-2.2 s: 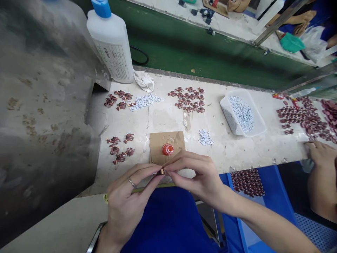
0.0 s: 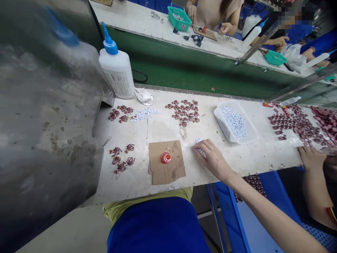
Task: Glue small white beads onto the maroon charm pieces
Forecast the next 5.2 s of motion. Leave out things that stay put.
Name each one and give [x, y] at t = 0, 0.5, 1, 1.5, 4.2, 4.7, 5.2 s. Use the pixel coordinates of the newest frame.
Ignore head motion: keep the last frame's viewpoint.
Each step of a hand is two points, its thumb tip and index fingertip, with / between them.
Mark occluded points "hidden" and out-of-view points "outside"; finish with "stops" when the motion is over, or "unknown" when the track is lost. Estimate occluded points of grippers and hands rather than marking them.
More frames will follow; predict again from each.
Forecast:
maroon charm piece: hidden [140, 189] [139, 180] [155, 184] [197, 125] stops
small white bead: [193, 148] [176, 157] [170, 158] [167, 178] hidden hidden hidden
small white bead: hidden hidden hidden hidden hidden [191, 150] [177, 157]
right hand: [196, 150]/[193, 151] [179, 158]/[176, 158] [174, 159]/[169, 160] [171, 180]/[168, 179] [197, 149]/[193, 148] [194, 151]/[192, 152] [181, 158]/[178, 160]

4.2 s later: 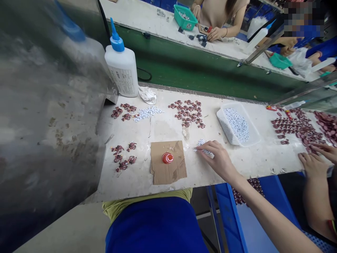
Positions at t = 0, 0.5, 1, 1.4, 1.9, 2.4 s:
maroon charm piece: hidden hidden [119, 210] [146, 180] [160, 183] [161, 182]
small white bead: hidden [193, 150] [179, 158] [172, 158] [170, 176] [164, 180]
right hand: [200, 150]/[196, 149] [196, 152]/[194, 153] [183, 159]/[180, 160] [177, 159]/[172, 160] [173, 178]/[172, 179] [170, 186]/[163, 184]

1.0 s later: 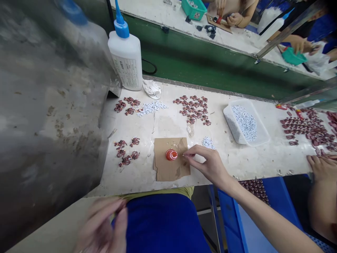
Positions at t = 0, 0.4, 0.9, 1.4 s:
maroon charm piece: [122, 206] [149, 176] [164, 181] [165, 179]
small white bead: [183, 155] [176, 155] [175, 173] [168, 177]
left hand: [130, 203]/[129, 197] [149, 183]/[149, 174] [162, 185]/[164, 180] [160, 185]/[165, 180]
right hand: [187, 156]/[185, 157] [181, 156]/[176, 157] [178, 176]/[177, 177] [175, 184]/[168, 182]

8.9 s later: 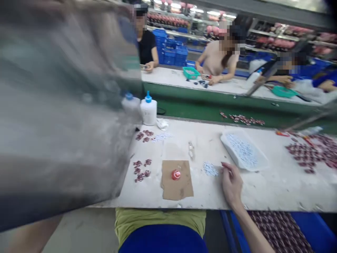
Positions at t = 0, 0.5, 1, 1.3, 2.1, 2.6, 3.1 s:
maroon charm piece: hidden hidden [154, 199] [160, 190] [163, 186] [167, 186] [173, 187]
small white bead: hidden hidden hidden [200, 174] [180, 172] [181, 172] [177, 179]
right hand: [225, 169]/[221, 164] [207, 171]/[203, 171] [206, 176]/[203, 175] [203, 175]/[202, 177] [184, 173]/[180, 173] [184, 175]/[181, 174] [180, 183]/[178, 180]

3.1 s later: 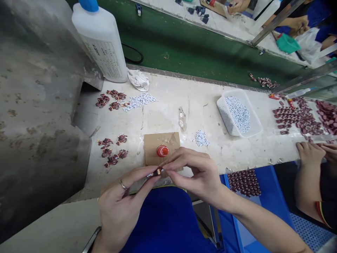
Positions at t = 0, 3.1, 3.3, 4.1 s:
maroon charm piece: [156, 172] [191, 100] stops
maroon charm piece: hidden hidden [113, 199] [154, 182]
small white bead: hidden [166, 152] [166, 152] [166, 178]
right hand: [167, 174]/[164, 172] [170, 154]/[166, 154] [171, 154]/[165, 154] [171, 180]/[168, 181]

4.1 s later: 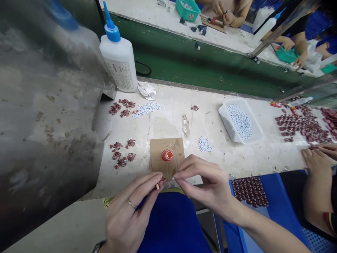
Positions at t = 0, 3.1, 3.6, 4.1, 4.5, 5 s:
maroon charm piece: [160, 185] [195, 118] stops
maroon charm piece: hidden hidden hidden hidden [147, 186] [160, 182]
small white bead: hidden hidden [188, 148] [173, 155] [172, 156] [174, 174]
right hand: [177, 180]/[175, 181] [192, 148]/[191, 149] [191, 150]/[188, 150] [178, 157]/[172, 156] [178, 158]/[172, 159] [178, 177]/[176, 178]

